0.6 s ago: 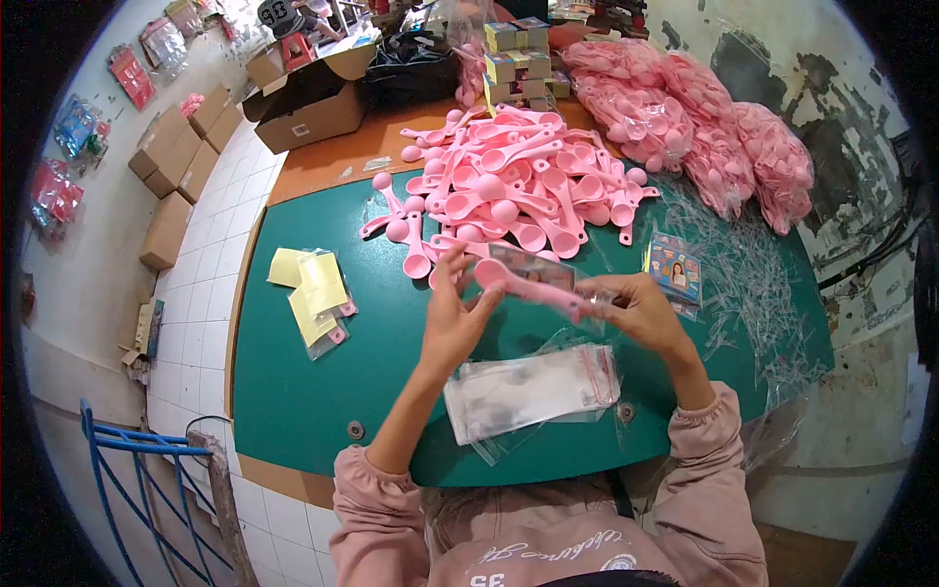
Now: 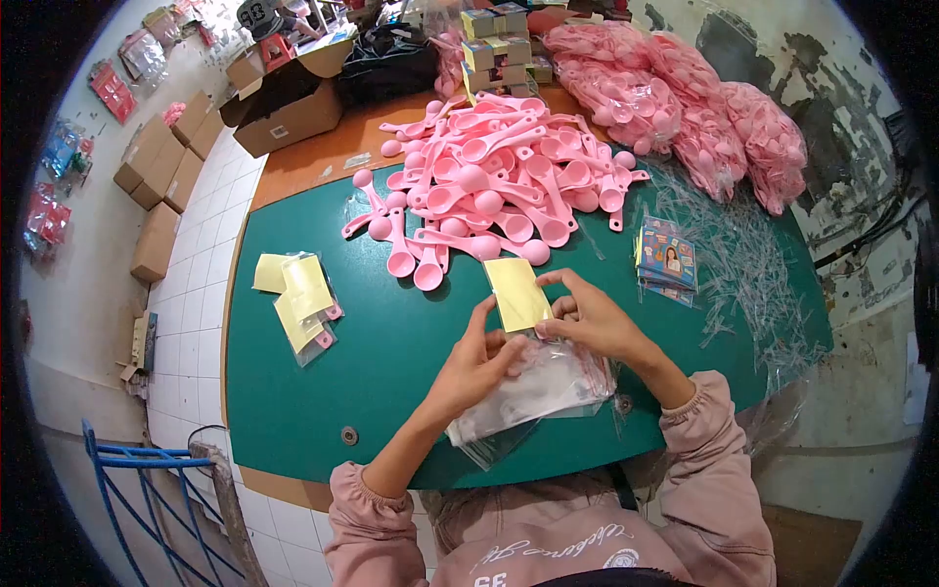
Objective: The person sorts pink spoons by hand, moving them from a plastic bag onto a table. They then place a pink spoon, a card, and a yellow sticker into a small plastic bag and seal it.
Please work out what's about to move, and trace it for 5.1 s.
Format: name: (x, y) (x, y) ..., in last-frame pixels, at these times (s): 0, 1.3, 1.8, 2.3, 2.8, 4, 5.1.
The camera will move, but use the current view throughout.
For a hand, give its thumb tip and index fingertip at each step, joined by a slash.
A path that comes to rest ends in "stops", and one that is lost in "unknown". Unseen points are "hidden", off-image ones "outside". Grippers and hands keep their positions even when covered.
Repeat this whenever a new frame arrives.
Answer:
bagged pink spoon with yellow-backed card: (521, 304) (523, 296) (526, 300) (522, 296) (534, 294) (527, 296) (334, 308)
left hand: (526, 348)/(497, 298) (510, 355)/(487, 298) (504, 345)/(489, 294) (506, 338)/(535, 335) (510, 351)/(515, 314) (519, 343)/(512, 308) (524, 332)/(520, 323)
right hand: (540, 326)/(542, 289) (530, 377)/(533, 353) (531, 392)/(537, 376) (735, 225)/(738, 192) (564, 332)/(565, 320) (559, 311)/(565, 299) (575, 253)/(574, 237)

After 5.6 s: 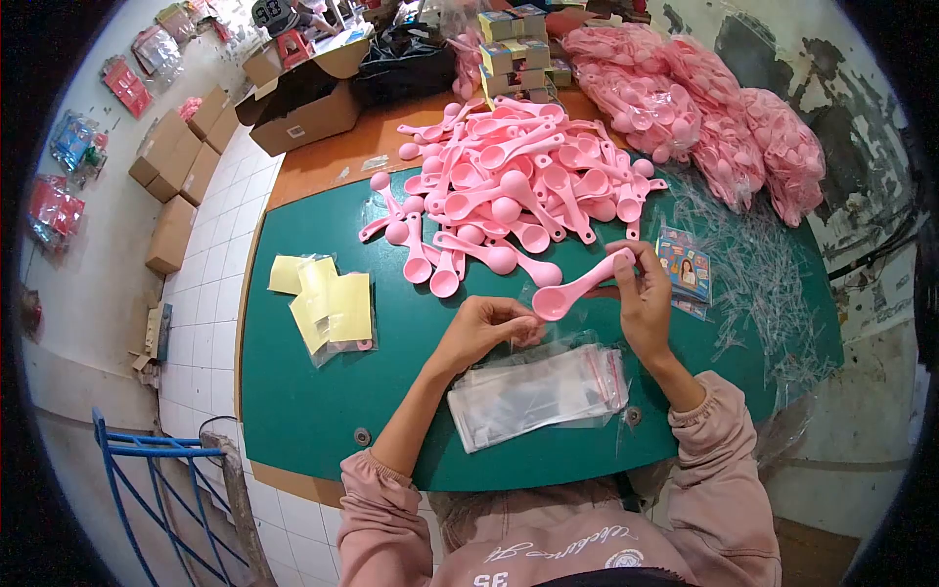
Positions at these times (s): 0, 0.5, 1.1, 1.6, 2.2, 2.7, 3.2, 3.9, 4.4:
pink plastic spoon: (581, 285) (581, 299) (572, 299) (537, 317) (519, 322) (513, 339) (523, 343) (550, 311) (546, 307)
small clear plastic bag: (555, 326) (539, 333) (536, 332) (534, 324) (524, 321) (515, 334) (531, 332) (559, 301) (555, 299)
blue picture card: (685, 266) (685, 266) (685, 266) (685, 266) (691, 264) (590, 300) (583, 302) (555, 291) (540, 287)
left hand: (532, 320)/(537, 326) (532, 318)/(535, 319) (540, 306)/(554, 299) (533, 296)/(549, 306) (502, 279)/(528, 289) (530, 297)/(541, 308) (533, 299)/(544, 302) (509, 305)/(513, 278) (501, 293)/(508, 279)
right hand: (621, 256)/(610, 249) (609, 272)/(607, 259) (602, 271)/(621, 260) (576, 289)/(578, 280) (710, 263)/(724, 247) (630, 280)/(628, 268) (625, 279)/(624, 267) (587, 303)/(589, 293) (595, 330)/(571, 297)

